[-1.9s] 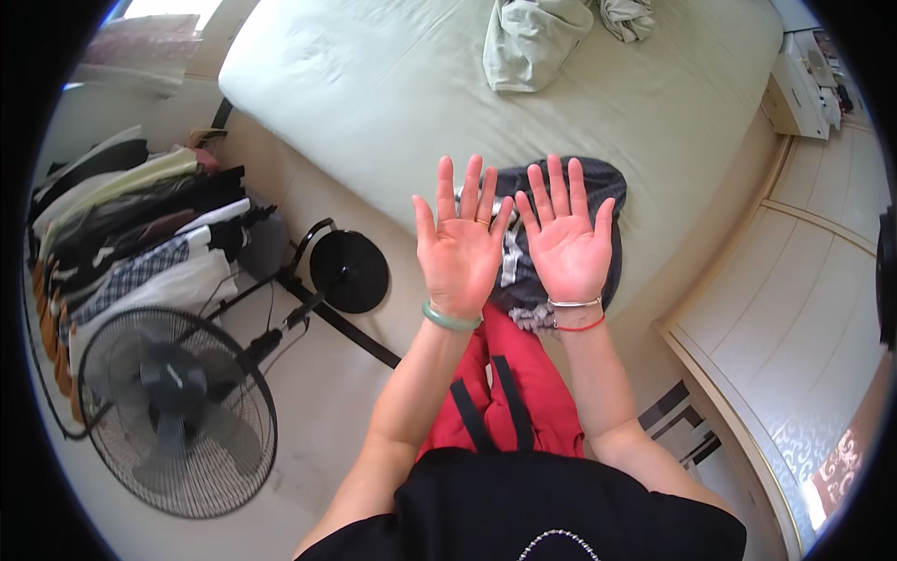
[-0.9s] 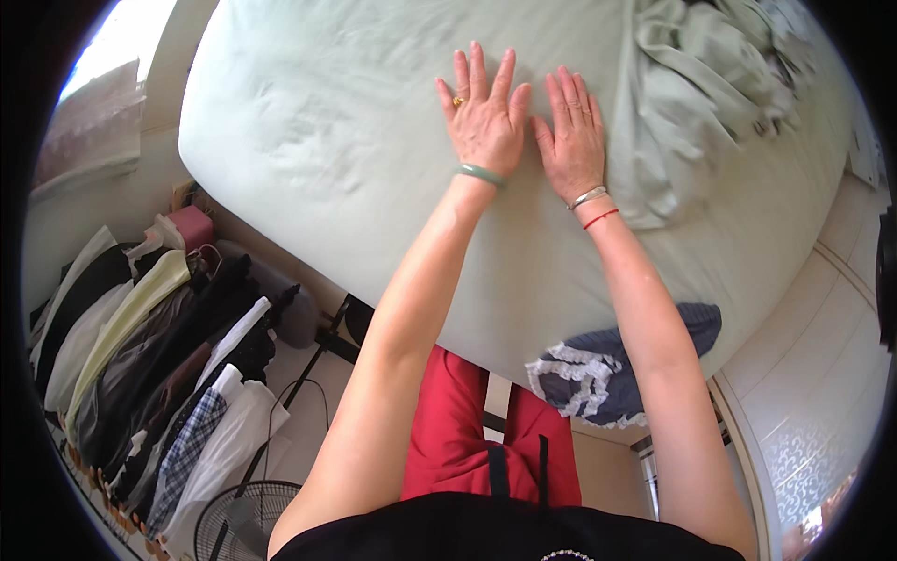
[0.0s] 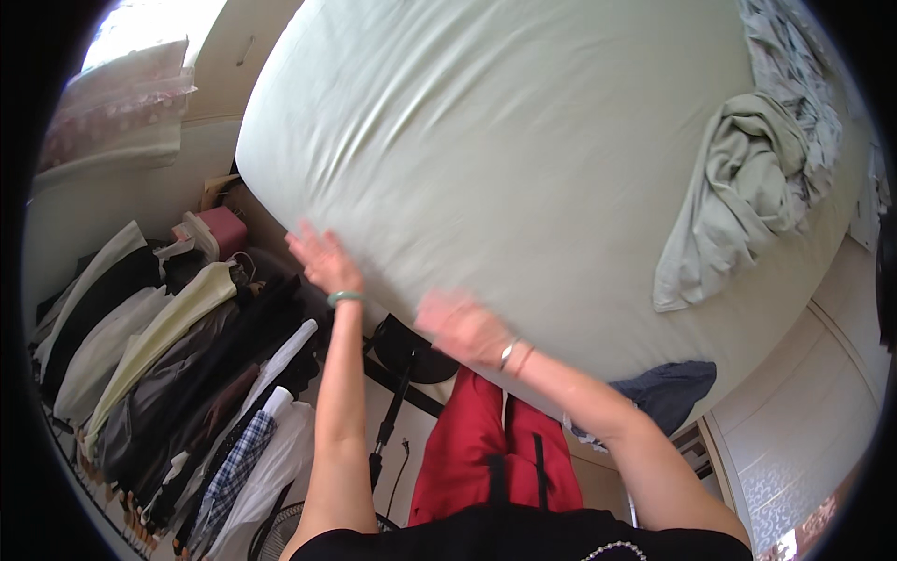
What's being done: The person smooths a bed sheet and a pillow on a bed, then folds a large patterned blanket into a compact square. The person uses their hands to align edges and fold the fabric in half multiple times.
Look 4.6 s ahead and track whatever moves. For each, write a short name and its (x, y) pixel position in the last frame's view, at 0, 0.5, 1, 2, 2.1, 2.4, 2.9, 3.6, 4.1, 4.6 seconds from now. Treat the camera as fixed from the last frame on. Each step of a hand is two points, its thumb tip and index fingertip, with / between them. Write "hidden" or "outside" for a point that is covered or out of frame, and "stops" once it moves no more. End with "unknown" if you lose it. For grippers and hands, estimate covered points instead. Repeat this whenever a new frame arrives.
left hand: (331, 230)/(298, 222) (536, 99)/(531, 60) (353, 99)/(346, 70) (549, 24)/outside (521, 8)/outside outside (270, 102)/(271, 99) (370, 32)/(388, 3) outside outside
right hand: (440, 339)/(427, 321) (597, 162)/(624, 133) (392, 138)/(410, 93) (594, 64)/(629, 49) (590, 71)/(626, 56) (486, 45)/(518, 12) (239, 192)/(242, 179) (340, 81)/(359, 47) outside outside

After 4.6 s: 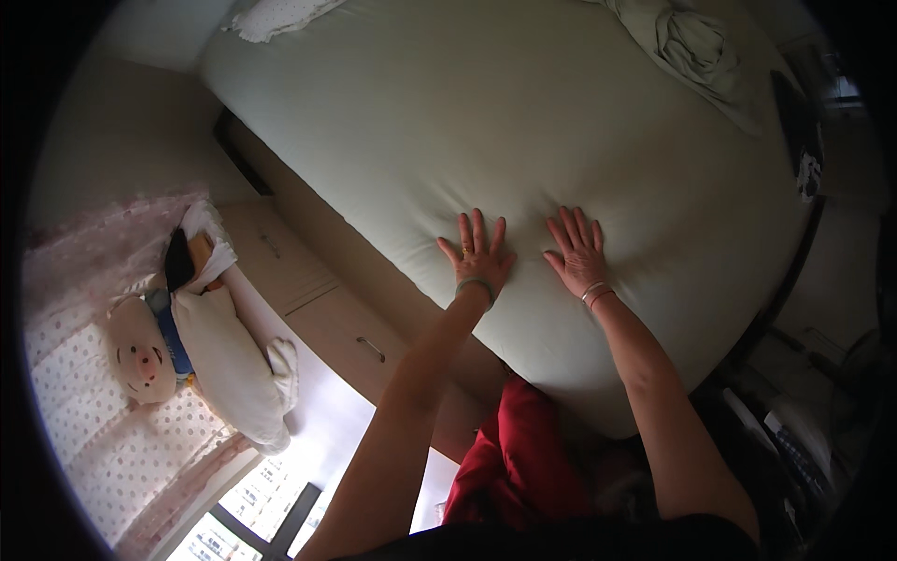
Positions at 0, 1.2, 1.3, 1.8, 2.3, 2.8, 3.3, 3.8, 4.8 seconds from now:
white polka-dot ruffled pillow: (280, 14) (280, 14) (280, 14) (280, 14) (280, 14) outside (316, 10) outside (354, 10)
left hand: (511, 255)/(499, 221) (377, 137)/(397, 115) (306, 223)/(331, 208) (380, 36)/(391, 20) (245, 88)/(236, 87) (265, 22)/(266, 29) outside (238, 64)/(235, 53) (317, 4)/(319, 12)
right hand: (547, 253)/(551, 219) (397, 155)/(400, 123) (330, 254)/(326, 232) (404, 14)/outside (266, 118)/(268, 118) outside (324, 106)/(327, 111) (271, 41)/(281, 23) (432, 130)/(448, 135)

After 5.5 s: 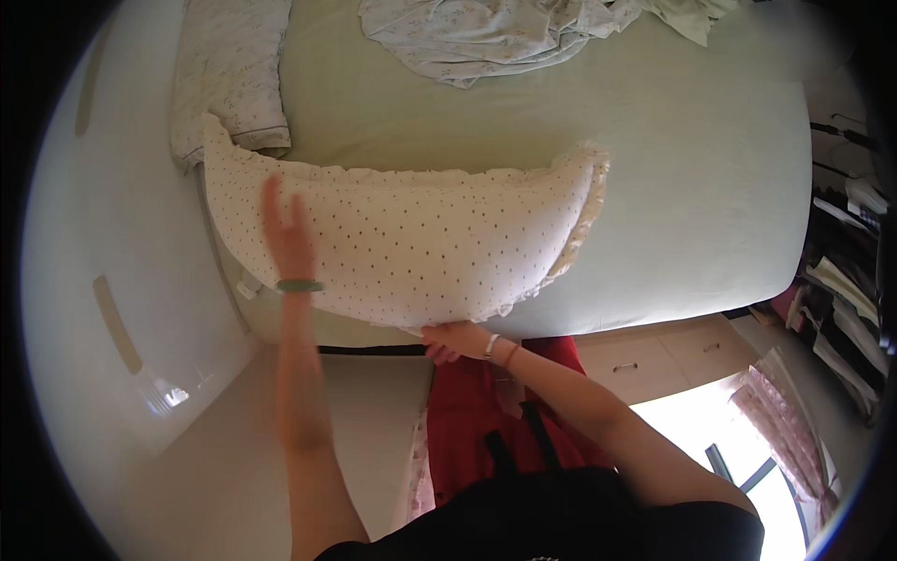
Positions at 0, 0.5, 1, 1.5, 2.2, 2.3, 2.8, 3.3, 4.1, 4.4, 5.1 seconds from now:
white polka-dot ruffled pillow: (406, 241) (393, 243) (386, 245) (379, 243) stops
left hand: (296, 195)/(277, 177) (523, 254)/(513, 204) (517, 285)/(519, 236) (495, 167)/(478, 128) (595, 179)/(591, 139) (627, 189)/(624, 150) (727, 307)/(737, 287) (721, 233)/(730, 210) (752, 267)/(759, 248) (738, 319)/(743, 309) (669, 35)/(686, 17)
right hand: (429, 329)/(426, 340) (466, 167)/(453, 154) (524, 239)/(527, 241) (573, 206)/(575, 213) (611, 144)/(628, 118) (646, 158)/(664, 136) (754, 250)/(768, 244) (747, 210)/(760, 195) (779, 198)/(790, 191) (786, 269)/(787, 276) (697, 78)/(693, 65)

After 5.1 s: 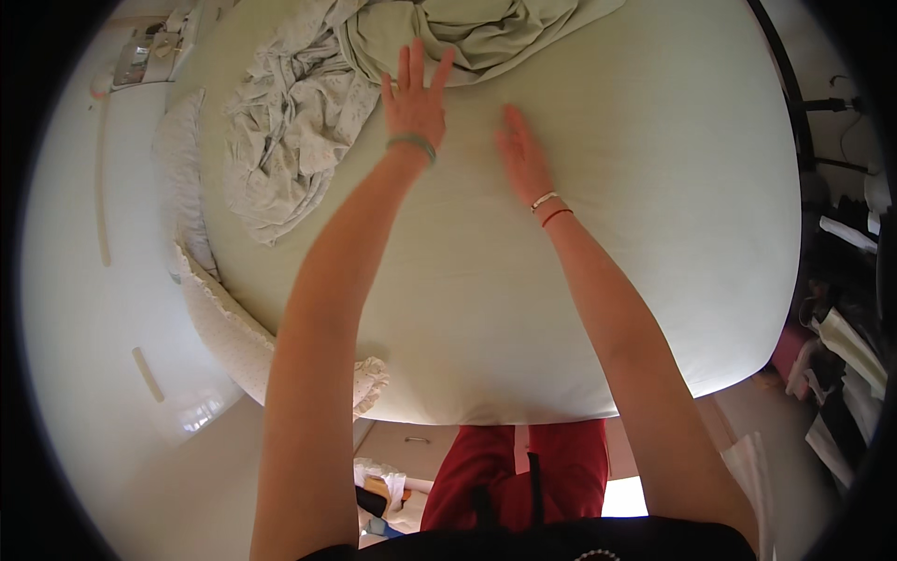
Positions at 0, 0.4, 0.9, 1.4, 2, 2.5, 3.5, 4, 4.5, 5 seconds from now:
pale green patterned blanket: (343, 70) (394, 89) (450, 188) (455, 198) (459, 275) (478, 275) (441, 225) (438, 236) (453, 257) (441, 236)
left hand: (438, 96)/(447, 55) (490, 160)/(489, 152) (603, 435)/(598, 426) (401, 218)/(387, 176) (472, 369)/(462, 367) (436, 134)/(412, 115) (478, 335)/(494, 309) (498, 261)/(510, 260) (573, 457)/(592, 447) (552, 279)/(539, 272)
right hand: (499, 134)/(509, 109) (544, 109)/(523, 105) (647, 243)/(641, 233) (601, 229)/(638, 178) (548, 253)/(563, 224) (668, 213)/(672, 194) (493, 324)/(471, 305) (543, 187)/(541, 179) (616, 216)/(620, 207) (642, 235)/(645, 224)

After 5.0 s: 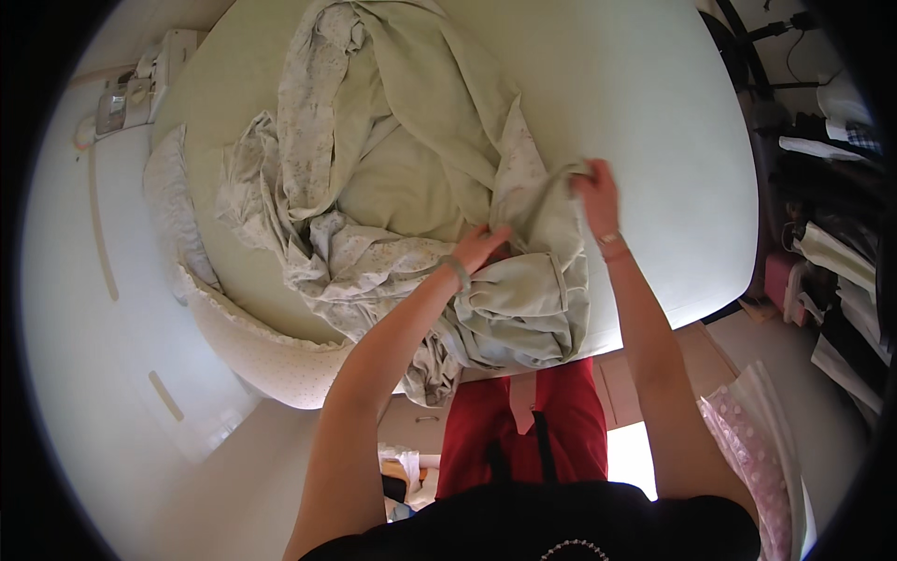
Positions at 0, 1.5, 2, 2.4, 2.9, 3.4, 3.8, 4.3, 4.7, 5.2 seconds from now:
pale green patterned blanket: (406, 210) (397, 206) (408, 205) (441, 226) (446, 216) (442, 207) (426, 230) (426, 249) (455, 246) (460, 251)
left hand: (505, 228)/(498, 227) (427, 291)/(428, 254) (399, 267)/(401, 276) (424, 334)/(417, 324) (437, 80)/(462, 49) (514, 81)/(517, 75) (412, 113)/(415, 101) (528, 103)/(541, 101) (491, 108)/(500, 96) (526, 157)/(519, 148)
right hand: (579, 174)/(580, 165) (544, 127)/(555, 85) (587, 208)/(577, 198) (600, 274)/(593, 261) (591, 219)/(579, 194) (505, 120)/(505, 108) (603, 132)/(605, 158) (550, 155)/(543, 143) (624, 192)/(616, 177) (617, 210)/(617, 197)

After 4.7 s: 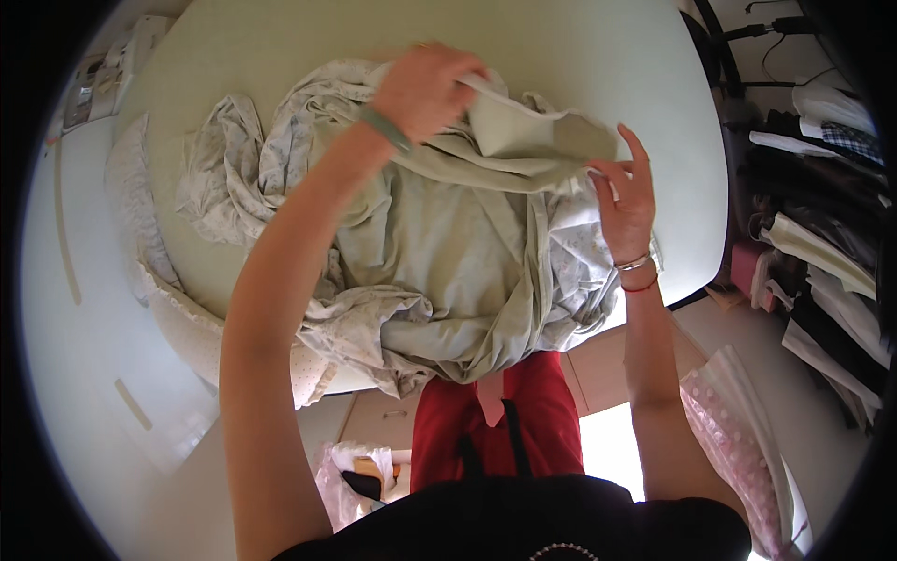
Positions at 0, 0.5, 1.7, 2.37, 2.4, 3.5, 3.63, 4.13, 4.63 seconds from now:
pale green patterned blanket: (428, 231) (434, 236) (390, 226) (397, 244) (395, 249) (395, 340) (383, 358) (369, 400) (359, 466)
left hand: (470, 88)/(479, 76) (505, 138)/(497, 130) (561, 157)/(566, 96) (514, 225)/(498, 189) (528, 224)/(510, 185) (601, 283)/(567, 265) (601, 288)/(576, 276) (473, 324)/(473, 316) (490, 351)/(502, 348)
right hand: (602, 177)/(594, 162) (596, 194)/(596, 181) (569, 158)/(573, 130) (700, 193)/(713, 179) (710, 199)/(724, 185) (802, 288)/(817, 262) (820, 324)/(838, 298) unknown

